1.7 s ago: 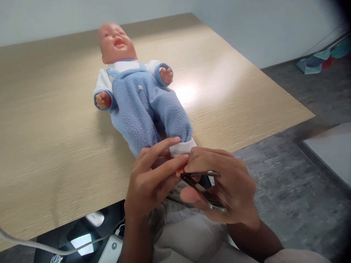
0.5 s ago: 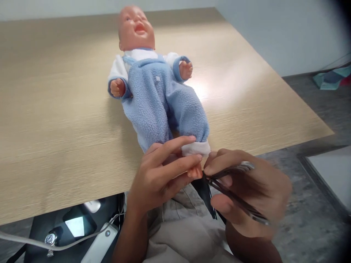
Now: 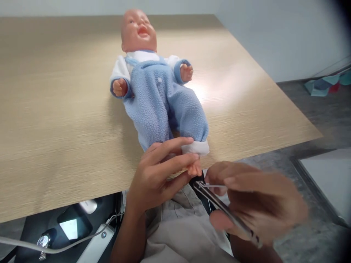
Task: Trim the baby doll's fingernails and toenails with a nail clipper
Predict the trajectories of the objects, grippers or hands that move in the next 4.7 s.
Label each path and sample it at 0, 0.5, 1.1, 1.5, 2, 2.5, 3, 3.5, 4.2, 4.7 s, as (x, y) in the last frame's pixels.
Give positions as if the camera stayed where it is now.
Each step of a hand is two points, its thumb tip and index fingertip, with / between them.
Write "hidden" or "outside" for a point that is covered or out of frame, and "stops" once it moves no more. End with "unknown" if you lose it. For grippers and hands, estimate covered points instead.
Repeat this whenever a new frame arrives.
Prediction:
metal nail clipper: (224, 207) (199, 206) (196, 205) (196, 209) (181, 203) (193, 207) (211, 177) (208, 170) (197, 169) (189, 156)
left hand: (192, 168)/(199, 159) (188, 167)/(197, 159) (188, 167)/(198, 161) (189, 168)/(198, 160) (193, 175)/(198, 159) (194, 173)/(197, 154) (186, 167)/(198, 151) (187, 170)/(187, 136) (188, 172)/(177, 127) (187, 170)/(177, 127)
right hand: (206, 223)/(225, 190) (189, 188)/(203, 207) (187, 187)/(191, 195) (179, 195)/(178, 192) (175, 187)/(173, 186) (176, 195)/(182, 186) (195, 182)/(206, 158) (184, 173)/(197, 155) (173, 170)/(191, 163) (168, 164)/(189, 158)

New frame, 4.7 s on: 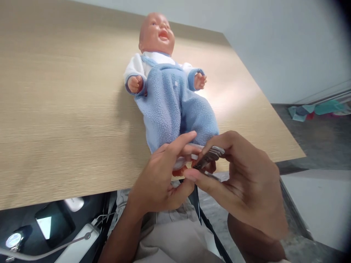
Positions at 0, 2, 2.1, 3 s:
metal nail clipper: (207, 161) hidden hidden (174, 84)

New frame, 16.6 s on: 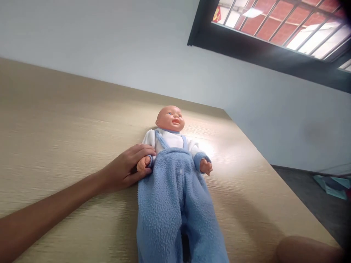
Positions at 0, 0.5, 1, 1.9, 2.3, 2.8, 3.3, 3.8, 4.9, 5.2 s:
metal nail clipper: hidden hidden (279, 117) (163, 149) (158, 165) (157, 172) (157, 163) stops

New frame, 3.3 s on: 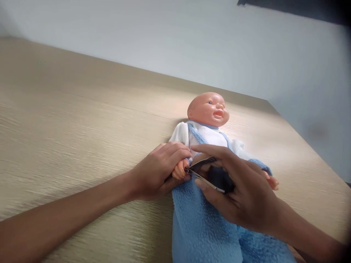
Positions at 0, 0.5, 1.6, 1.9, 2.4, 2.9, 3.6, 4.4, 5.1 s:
metal nail clipper: (205, 175) (204, 176) (209, 180) (211, 178) (209, 176) (202, 194) (191, 201) (215, 183) (220, 169)
left hand: (192, 176)/(194, 162) (191, 176)/(194, 162) (190, 170)/(197, 161) (192, 171)/(195, 162) (189, 169)/(194, 161) (187, 169)/(193, 161) (186, 167)/(191, 162) (196, 174)/(194, 156) (198, 168)/(200, 156)
right hand: (201, 176)/(191, 152) (200, 175)/(188, 153) (207, 181)/(192, 154) (207, 180)/(197, 156) (201, 174)/(195, 164) (201, 181)/(185, 178) (198, 190)/(179, 187) (212, 180)/(199, 164) (208, 173)/(201, 142)

